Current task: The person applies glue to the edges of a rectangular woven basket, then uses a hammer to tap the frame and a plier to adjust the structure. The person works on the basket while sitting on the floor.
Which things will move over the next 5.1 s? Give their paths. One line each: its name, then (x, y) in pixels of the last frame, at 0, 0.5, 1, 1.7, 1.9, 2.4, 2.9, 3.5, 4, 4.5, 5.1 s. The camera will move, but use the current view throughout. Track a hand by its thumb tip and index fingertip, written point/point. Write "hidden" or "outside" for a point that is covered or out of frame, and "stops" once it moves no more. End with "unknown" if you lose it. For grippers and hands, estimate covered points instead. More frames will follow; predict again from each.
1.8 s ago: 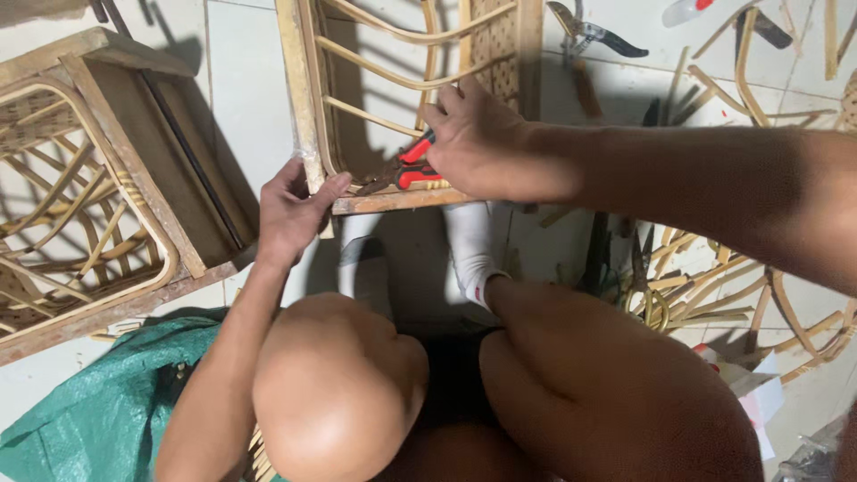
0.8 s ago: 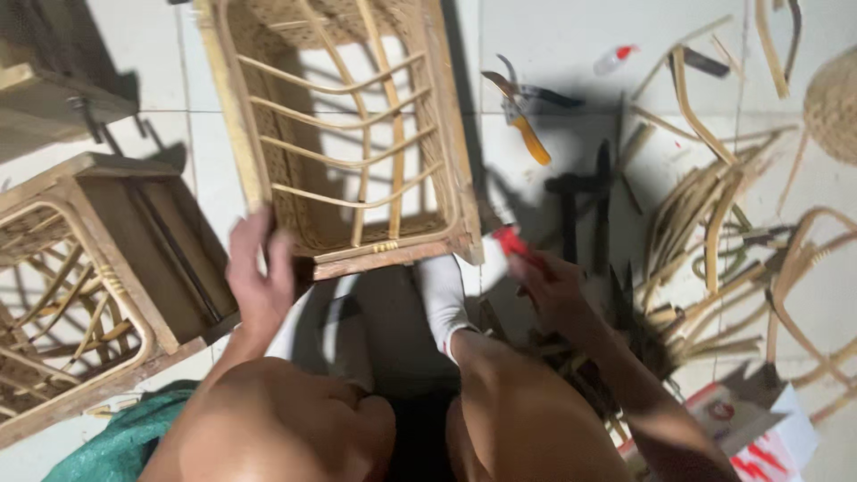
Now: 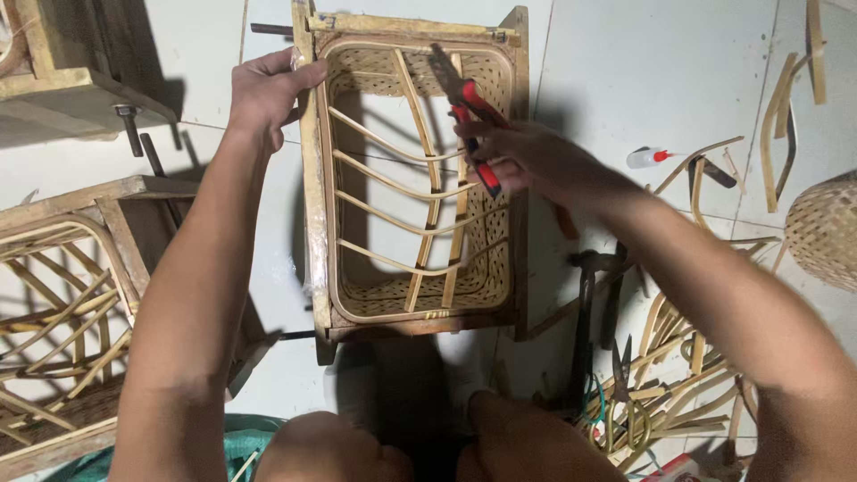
red-handled pliers: (469, 110) (450, 95) (448, 93) (586, 194) (559, 229) (549, 229) (539, 228) stops
left hand: (323, 69)/(318, 58) (325, 69)/(319, 55) (324, 65)/(322, 60) (382, 65)/(365, 18) (383, 69)/(364, 39) (377, 53)/(380, 18) (365, 68)/(403, 43) (365, 72)/(410, 39) (395, 57)/(452, 34) (418, 60)/(447, 42) (359, 91)/(399, 47)
right hand: (483, 141)/(468, 135) (448, 117)/(454, 131) (446, 117)/(444, 137) (580, 226)/(585, 232) (555, 252)/(571, 245) (465, 146)/(469, 154) (400, 73)/(399, 68) (455, 75)/(452, 95) (446, 71)/(445, 58) (448, 64)/(446, 64) (411, 96)/(410, 94)

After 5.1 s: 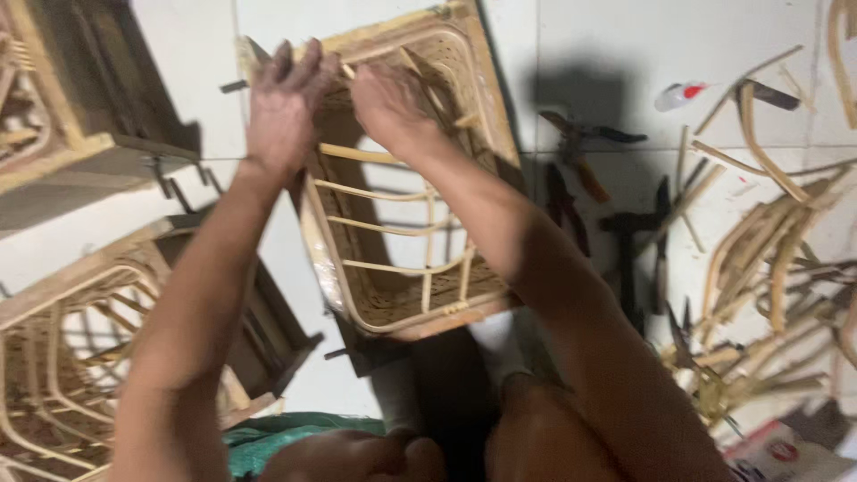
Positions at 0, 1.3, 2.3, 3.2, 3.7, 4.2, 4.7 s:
rectangular woven basket in wooden frame: (391, 187) (350, 161) (325, 171) stops
small glue bottle with red nozzle: (679, 95) (598, 39) (282, 54) (281, 58) (301, 48) (347, 38) (370, 26)
left hand: (305, 102)/(330, 50) (266, 289)/(252, 259) (255, 170)/(238, 154) (255, 170)/(234, 153) (252, 171)/(235, 154) stops
right hand: (360, 94)/(361, 92) (586, 76)/(599, 47) (302, 66)/(289, 31) (313, 61)/(290, 36) (337, 50)/(311, 30) (370, 49)/(358, 18) (400, 37)/(380, 7)

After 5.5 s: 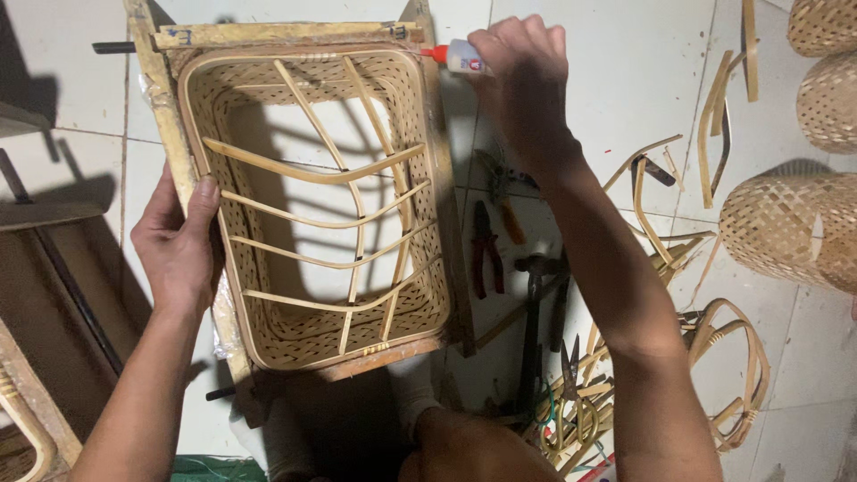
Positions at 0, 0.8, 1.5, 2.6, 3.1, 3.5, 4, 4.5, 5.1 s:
small glue bottle with red nozzle: (459, 56) (438, 147) (442, 200) (456, 255) (449, 243) (458, 286) (454, 290) (463, 329) (461, 330)
right hand: (462, 62)/(474, 47) (442, 143)/(436, 159) (449, 197)/(445, 215) (466, 246)/(456, 249) (453, 245)/(454, 260) (461, 286)/(457, 292) (457, 294)/(453, 303) (468, 334)/(461, 337) (463, 335)/(458, 337)

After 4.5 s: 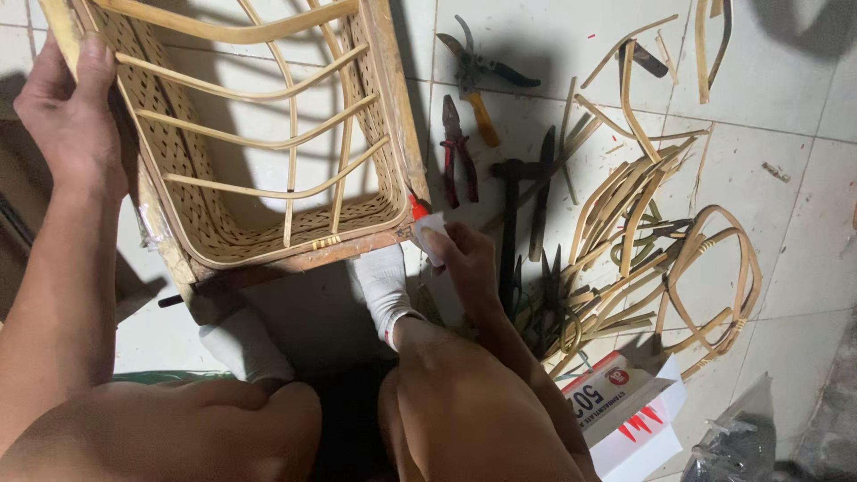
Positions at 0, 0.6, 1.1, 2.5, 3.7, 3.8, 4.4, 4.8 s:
rectangular woven basket in wooden frame: (238, 78) (235, 87) (258, 90) (264, 101) stops
small glue bottle with red nozzle: (428, 230) (426, 233) (440, 243) (408, 233) (349, 250) (346, 251) (319, 264) (313, 263)
left hand: (97, 49)/(83, 19) (97, 51)/(84, 23) (134, 160)/(100, 131) (209, 283)/(182, 237) (221, 285)/(190, 238) (224, 285)/(192, 237) (223, 289)/(183, 241) (225, 288)/(183, 241)
right hand: (432, 234)/(428, 242) (427, 236)/(425, 241) (438, 264)/(449, 231) (417, 244)/(412, 215) (362, 265)/(349, 236) (362, 264)/(348, 237) (333, 279)/(318, 254) (327, 277)/(311, 245)

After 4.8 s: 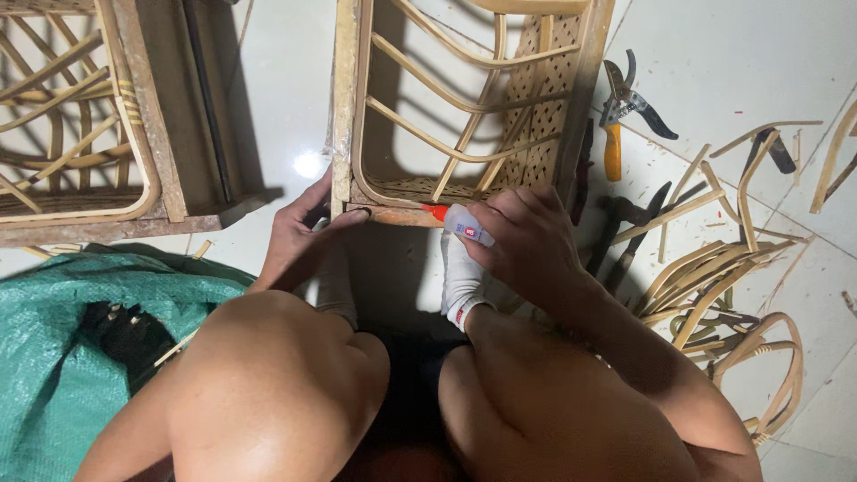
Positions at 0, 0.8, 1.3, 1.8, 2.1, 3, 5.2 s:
rectangular woven basket in wooden frame: (469, 67) (464, 58) (459, 56) (457, 55) (457, 55) (455, 46) (467, 46)
small glue bottle with red nozzle: (463, 224) (409, 111) (356, 100) (378, 31) (372, 49) outside hidden
left hand: (360, 219)/(338, 165) (342, 205)/(328, 162) (337, 206)/(327, 165) (338, 205)/(326, 163) (339, 206)/(326, 163) (340, 203)/(326, 162) (343, 212)/(332, 171)
right hand: (468, 240)/(471, 207) (424, 93)/(407, 73) (366, 85)/(346, 67) (396, 6)/outside (390, 28)/(372, 13) outside unknown

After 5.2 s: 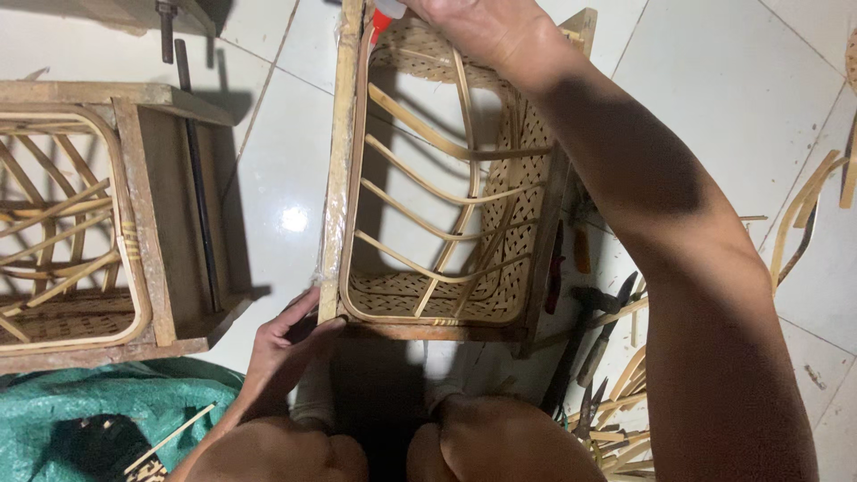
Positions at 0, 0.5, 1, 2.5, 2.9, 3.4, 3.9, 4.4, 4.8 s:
rectangular woven basket in wooden frame: (449, 174) (439, 170) (449, 176) (446, 180) (429, 184) (421, 171) (415, 169) stops
small glue bottle with red nozzle: hidden hidden (493, 44) (569, 59) (598, 68) (588, 173) (570, 171) (574, 165) (571, 198)
left hand: (334, 330)/(324, 288) (332, 328)/(323, 289) (333, 326)/(324, 287) (333, 323)/(324, 283) (326, 326)/(320, 286) (326, 321)/(319, 285) stops

